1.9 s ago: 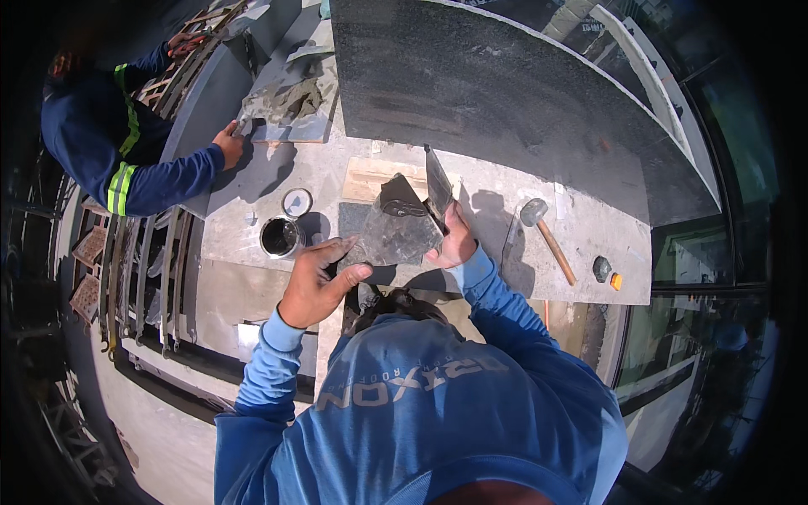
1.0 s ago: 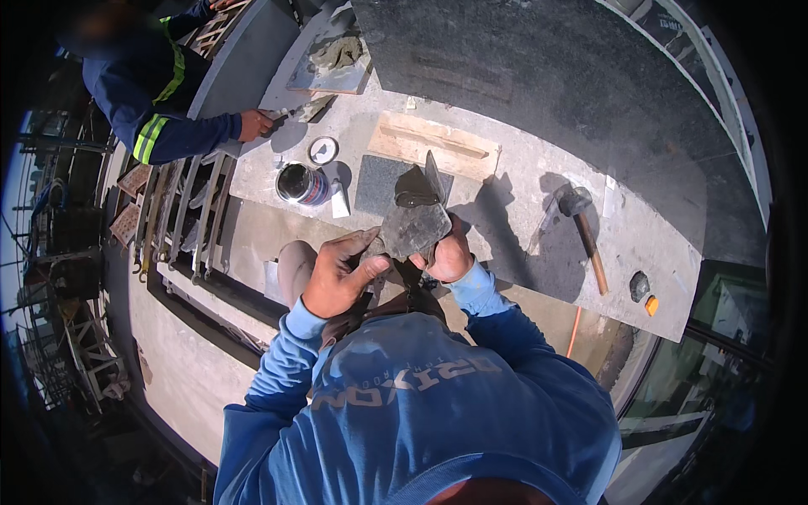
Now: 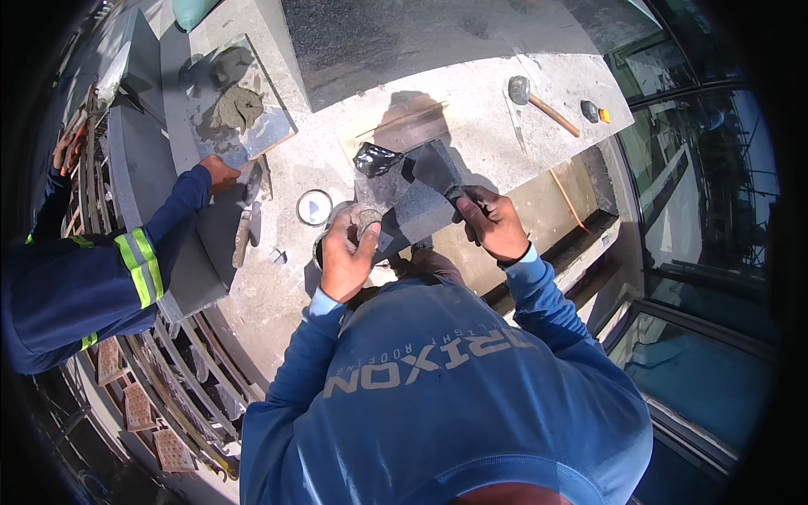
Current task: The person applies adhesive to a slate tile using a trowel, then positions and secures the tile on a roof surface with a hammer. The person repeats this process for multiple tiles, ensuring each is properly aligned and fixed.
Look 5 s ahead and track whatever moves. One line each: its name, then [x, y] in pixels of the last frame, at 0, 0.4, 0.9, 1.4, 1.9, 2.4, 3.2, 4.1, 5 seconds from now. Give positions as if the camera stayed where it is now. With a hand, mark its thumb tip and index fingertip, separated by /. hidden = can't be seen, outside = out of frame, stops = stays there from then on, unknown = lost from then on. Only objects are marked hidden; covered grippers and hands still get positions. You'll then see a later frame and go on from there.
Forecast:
wide metal scraper: [372, 202] [422, 178] [409, 196] [339, 218] [357, 208] [397, 198] [323, 229] [233, 292] [259, 272]
narrow putty knife with dark handle: [448, 187] [465, 190] [452, 179] [429, 181] [438, 212] [458, 190] [441, 193] [459, 165] [459, 165]
small white hardener tube: [374, 234] [374, 234] [374, 234] [374, 234] [374, 234] [374, 234] [374, 234] [374, 234] [527, 154]
left hand: [376, 228]/[368, 215] [417, 213]/[401, 188] [399, 228]/[390, 204] [345, 251]/[328, 243] [368, 240]/[353, 227] [401, 237]/[385, 221] [338, 262]/[319, 247] [267, 302]/[253, 301] [290, 290]/[277, 288]
right hand: [460, 201]/[453, 201] [474, 196]/[462, 205] [471, 195]/[451, 195] [440, 204]/[436, 185] [456, 224]/[446, 207] [472, 210]/[457, 202] [456, 211]/[449, 194] [415, 206]/[420, 187] [524, 160]/[533, 151]

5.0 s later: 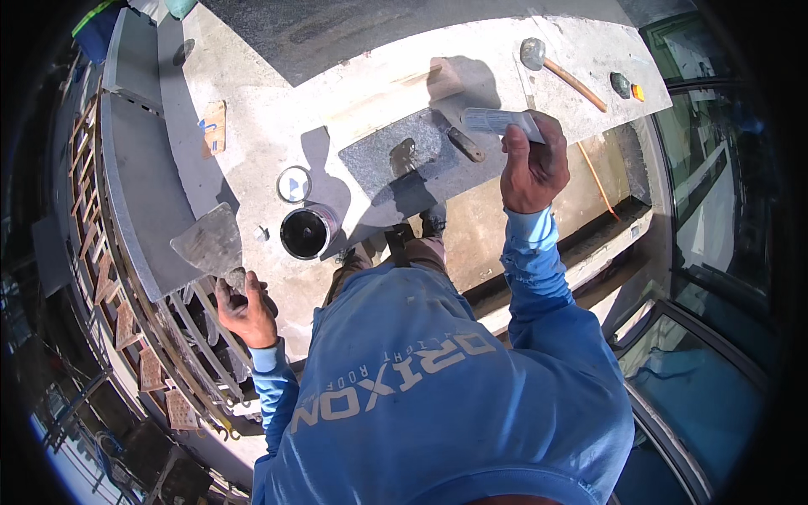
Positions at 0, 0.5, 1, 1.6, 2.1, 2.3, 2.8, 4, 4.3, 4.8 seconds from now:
wide metal scraper: [220, 258] [232, 268] [237, 261] [238, 270] [248, 245] [243, 220] [224, 204] [231, 211] stops
narrow putty knife with dark handle: [457, 136] [457, 136] [457, 136] [457, 136] [457, 136] [457, 136] [465, 139] [485, 144] [468, 173] [436, 142]
small white hardener tube: [500, 122] [462, 112] [445, 134] [442, 139] [361, 134] [298, 143] [271, 148] stops
open can of black adhesive: [308, 231] [308, 231] [308, 231] [308, 231] [308, 231] [308, 231] [308, 231] [281, 206] stops
left hand: [248, 274]/[239, 272] [260, 285]/[248, 280] [266, 280]/[251, 275] [271, 285]/[258, 280] [271, 256]/[259, 257] [261, 228]/[251, 231] [238, 209]/[225, 217] [309, 221]/[269, 216] [300, 263]/[275, 257] [274, 284]/[257, 283]
right hand: [505, 130]/[519, 119] [460, 113]/[465, 116] [445, 133]/[454, 133] [447, 138]/[454, 134] [362, 131]/[367, 132] [309, 139]/[319, 136] [488, 151]/[495, 139] [485, 157]/[483, 161] [479, 180]/[470, 186] [447, 151]/[448, 145]

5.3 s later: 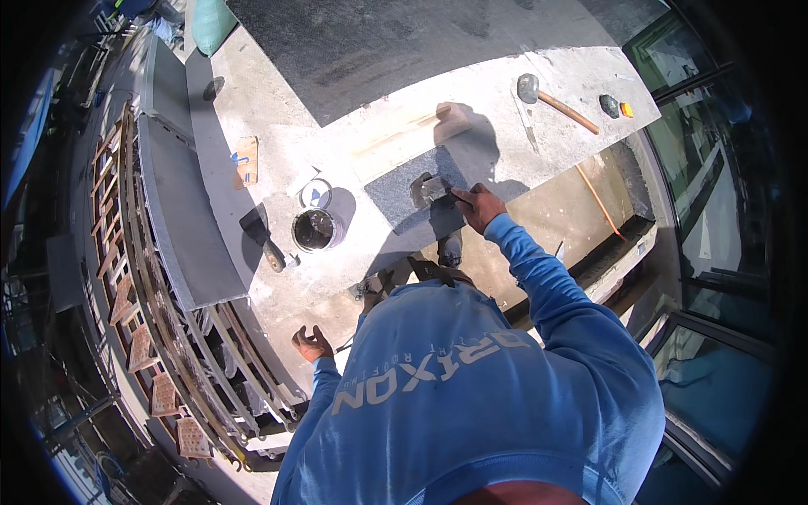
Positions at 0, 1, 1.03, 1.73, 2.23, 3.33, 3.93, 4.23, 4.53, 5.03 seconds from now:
narrow putty knife with dark handle: [443, 189] [442, 186] [440, 193] [447, 185] [451, 187] [438, 202] [440, 211] [433, 219] [465, 213] [443, 211]
right hand: [458, 208]/[452, 197] [443, 213]/[439, 200] [442, 213]/[438, 200] [447, 207]/[446, 194] [459, 202]/[457, 194] [447, 211]/[442, 197] [450, 223]/[446, 208] [449, 228]/[444, 215] [478, 211]/[470, 214] [453, 225]/[450, 209]

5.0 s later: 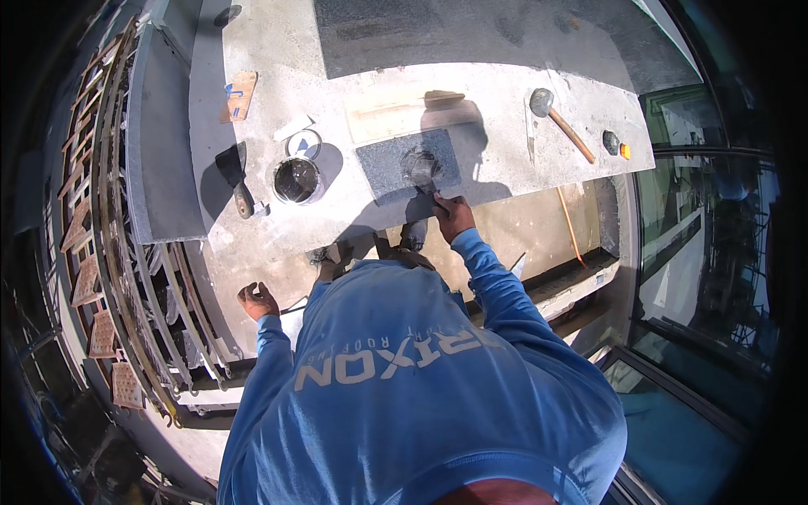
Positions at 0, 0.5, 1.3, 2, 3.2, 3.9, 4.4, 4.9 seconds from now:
wide metal scraper: [237, 179] hidden hidden [221, 185] hidden hidden hidden hidden
narrow putty knife with dark handle: [431, 192] [427, 172] [417, 179] [439, 184] [437, 186] [442, 181] [437, 179] [433, 168]
left hand: [261, 284]/[255, 284] [259, 273]/[252, 273] [254, 252]/[245, 250] [242, 203]/[233, 201] outside outside outside unknown
right hand: [436, 207]/[437, 191] [422, 191]/[422, 176] [428, 200]/[427, 185] [434, 201]/[438, 187] [445, 198]/[439, 198] [444, 209]/[448, 190] [436, 201]/[441, 182] [426, 197]/[431, 177]

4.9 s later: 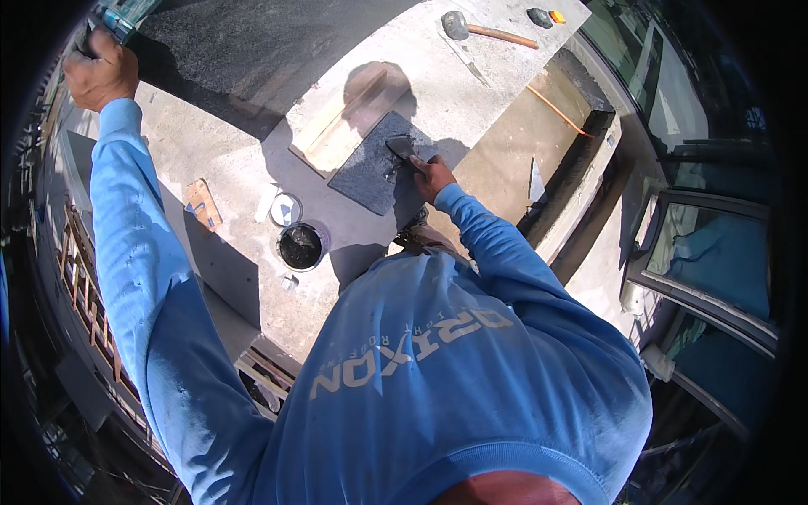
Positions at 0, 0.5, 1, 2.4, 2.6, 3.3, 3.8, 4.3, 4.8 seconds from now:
wide metal scraper: hidden hidden [86, 41] [292, 250] [284, 252] [354, 175] [377, 139] [398, 120] [233, 235]
narrow putty knife with dark handle: [407, 153] [413, 171] [435, 154] [402, 167] [397, 183] [414, 124] [465, 98] [432, 106] [316, 237]
left hand: [109, 32]/[88, 55] [106, 34]/[90, 59] [108, 31]/[89, 56] [302, 277]/[290, 273] [296, 279]/[280, 274] [336, 200]/[308, 184] [362, 175]/[339, 158] [404, 166]/[377, 152] [252, 283]/[243, 265]
right hand: [418, 182]/[410, 162] [421, 198]/[416, 177] [446, 171]/[438, 166] [414, 188]/[408, 167] [410, 192]/[403, 177] [454, 147]/[434, 119] [492, 119]/[479, 92] [448, 125]/[411, 98] [334, 214]/[326, 244]

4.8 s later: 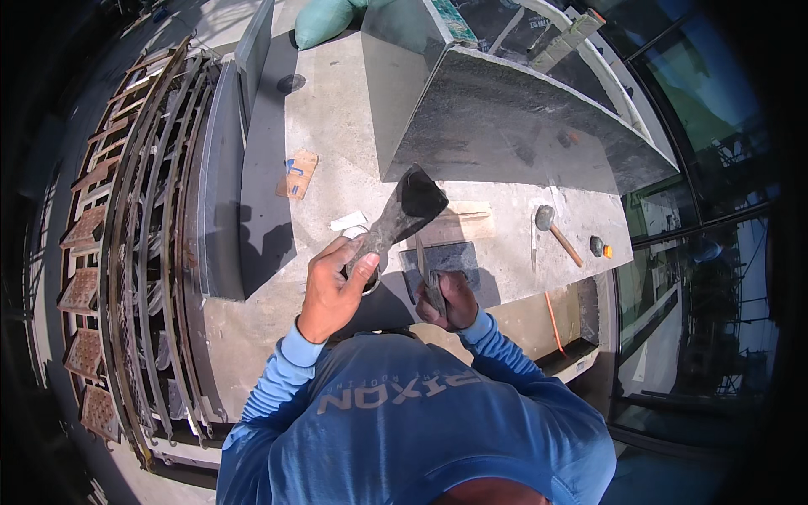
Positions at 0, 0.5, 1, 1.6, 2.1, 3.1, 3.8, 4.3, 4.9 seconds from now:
wide metal scraper: [393, 220] [329, 181] [348, 208] [341, 212] [337, 213] [346, 210] [338, 210] [349, 214] [332, 203]
narrow putty knife with dark handle: [427, 273] [410, 217] [444, 140] [473, 78] [472, 82] [430, 32] [402, 37] [445, 6] [479, 93]
left hand: [375, 259]/[367, 242] [300, 219]/[292, 183] [325, 241]/[323, 211] [318, 243]/[312, 218] [317, 243]/[310, 222] [324, 240]/[319, 215] [322, 240]/[318, 215] [320, 250]/[318, 224] [312, 230]/[301, 210]
right hand: [457, 269]/[423, 282] [430, 237]/[420, 240] [457, 170]/[458, 153] [497, 111]/[481, 82] [507, 116]/[483, 87] [466, 18]/[442, 12] [390, 16]/[370, 15] outside [481, 125]/[489, 101]

